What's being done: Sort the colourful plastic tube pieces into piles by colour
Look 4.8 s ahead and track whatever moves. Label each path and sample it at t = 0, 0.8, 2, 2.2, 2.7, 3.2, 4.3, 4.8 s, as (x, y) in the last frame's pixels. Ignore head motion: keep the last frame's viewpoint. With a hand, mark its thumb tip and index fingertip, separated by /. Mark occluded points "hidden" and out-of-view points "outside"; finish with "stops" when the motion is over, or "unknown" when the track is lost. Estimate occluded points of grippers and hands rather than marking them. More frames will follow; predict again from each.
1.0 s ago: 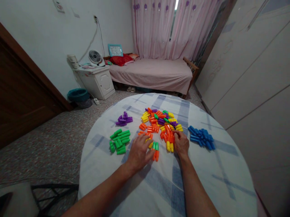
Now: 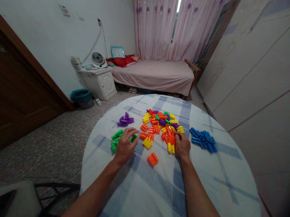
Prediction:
green tube piece: (133, 139) (107, 153) (107, 153) (107, 153) (107, 153) hidden hidden hidden
orange tube piece: (153, 159) (152, 156) (155, 137) stops
left hand: (138, 138)/(140, 132) (156, 163)/(150, 141) (152, 123)/(155, 121) (150, 122)/(153, 121) stops
right hand: (177, 135)/(174, 133) (177, 135)/(174, 133) (177, 135)/(173, 134) (175, 136)/(172, 134) (179, 137)/(176, 134) (171, 119)/(169, 117) (182, 110)/(180, 110) (169, 108)/(169, 107)

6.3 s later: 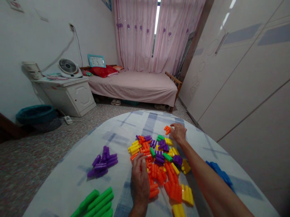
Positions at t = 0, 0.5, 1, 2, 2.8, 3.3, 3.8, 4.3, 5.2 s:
orange tube piece: hidden (146, 154) (153, 147) (171, 136) stops
orange tube piece: hidden hidden (147, 147) (147, 146) (168, 129) (171, 130) (171, 132) hidden hidden
orange tube piece: hidden hidden hidden (142, 140) (142, 140) (142, 140) (142, 140) (167, 131) (176, 134)
left hand: (143, 160)/(147, 157) (138, 160)/(139, 154) (140, 160)/(141, 154) stops
right hand: (171, 128)/(169, 127) (145, 155)/(148, 149) (154, 147)/(154, 146) (150, 143)/(151, 142) (167, 132)/(167, 128) (170, 130)/(169, 128) (142, 145)/(138, 137) (165, 134)/(166, 127) (189, 172)/(188, 163)

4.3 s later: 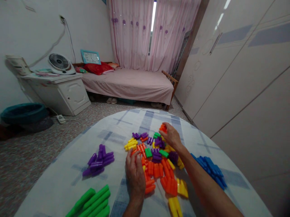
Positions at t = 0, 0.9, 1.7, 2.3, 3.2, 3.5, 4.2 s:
yellow tube piece: (144, 168) (144, 168) (141, 173) stops
orange tube piece: (163, 128) (172, 131) hidden hidden hidden hidden hidden
purple tube piece: (136, 136) (136, 136) (136, 136) (138, 135) (97, 149) hidden hidden
purple tube piece: (144, 135) (144, 135) (144, 135) (144, 135) (144, 135) (144, 135) (134, 128)
left hand: (137, 157)/(140, 152) (137, 156)/(139, 151) (149, 168)/(150, 160) (139, 138)/(137, 134) (99, 148)/(99, 147) (118, 134)/(117, 131) (137, 133)/(137, 127)
right hand: (161, 131)/(162, 125) (184, 166)/(183, 158) (178, 171)/(176, 161) (175, 172)/(176, 161) stops

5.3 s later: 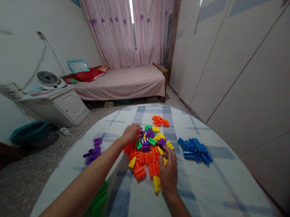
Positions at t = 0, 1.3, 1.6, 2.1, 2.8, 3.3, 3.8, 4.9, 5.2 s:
purple tube piece: (142, 133) (103, 144) (102, 145) (101, 146) (101, 146) hidden hidden hidden hidden
purple tube piece: (150, 133) (150, 133) (150, 133) (151, 131) (150, 131) (112, 140) hidden (107, 144) (107, 144)
green tube piece: (139, 145) (139, 145) (139, 145) (139, 145) (139, 145) (139, 145) (139, 145) (76, 180) (75, 200)
left hand: (140, 135)/(141, 131) (105, 138)/(106, 136) (109, 139)/(108, 139) (154, 133)/(150, 131) (149, 133)/(150, 131) (110, 142)/(112, 140) (115, 144)/(116, 141) (81, 181)/(83, 171) (77, 192)/(82, 185)

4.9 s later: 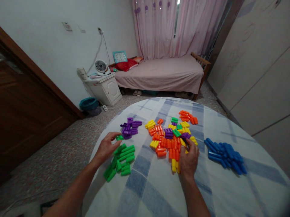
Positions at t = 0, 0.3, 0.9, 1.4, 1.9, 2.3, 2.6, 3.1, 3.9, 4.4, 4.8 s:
green tube piece: (120, 137) (117, 149) (122, 147) hidden hidden hidden hidden hidden hidden hidden hidden
purple tube piece: (169, 133) (169, 133) (169, 133) (166, 130) (130, 125) hidden hidden hidden hidden hidden hidden
purple tube piece: hidden hidden hidden hidden (168, 131) (168, 131) (168, 128) (137, 116) (136, 119) hidden hidden
left hand: (122, 139)/(123, 134) (119, 145)/(120, 143) (161, 137)/(163, 132) (165, 134)/(165, 130) (132, 125)/(131, 123) (163, 131)/(164, 128) (168, 130)/(166, 130) (136, 117)/(136, 119) (178, 124)/(174, 124) (173, 122)/(172, 119) (171, 125)/(171, 122)

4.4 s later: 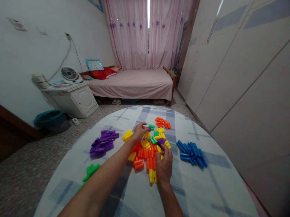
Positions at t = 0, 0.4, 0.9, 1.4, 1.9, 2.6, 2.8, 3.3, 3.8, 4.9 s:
purple tube piece: (149, 129) (147, 134) (151, 142) (116, 134) hidden hidden hidden hidden hidden hidden
purple tube piece: (161, 142) (161, 142) (161, 142) (161, 142) (161, 142) (163, 142) (154, 136) (105, 154) (107, 163) (108, 161)
left hand: (149, 129)/(148, 127) (146, 134)/(147, 130) (151, 141)/(150, 137) (117, 134)/(119, 130) (131, 134)/(134, 132) (163, 145)/(161, 141) (153, 141)/(152, 136) (103, 159)/(107, 152) (112, 161)/(114, 157) (107, 163)/(112, 157)
right hand: (160, 153)/(161, 145) (161, 152)/(163, 144) (155, 151)/(155, 150) (160, 151)/(159, 147) (169, 150)/(169, 145) (169, 150)/(169, 145) (169, 150)/(169, 145) (167, 150)/(169, 144) stops

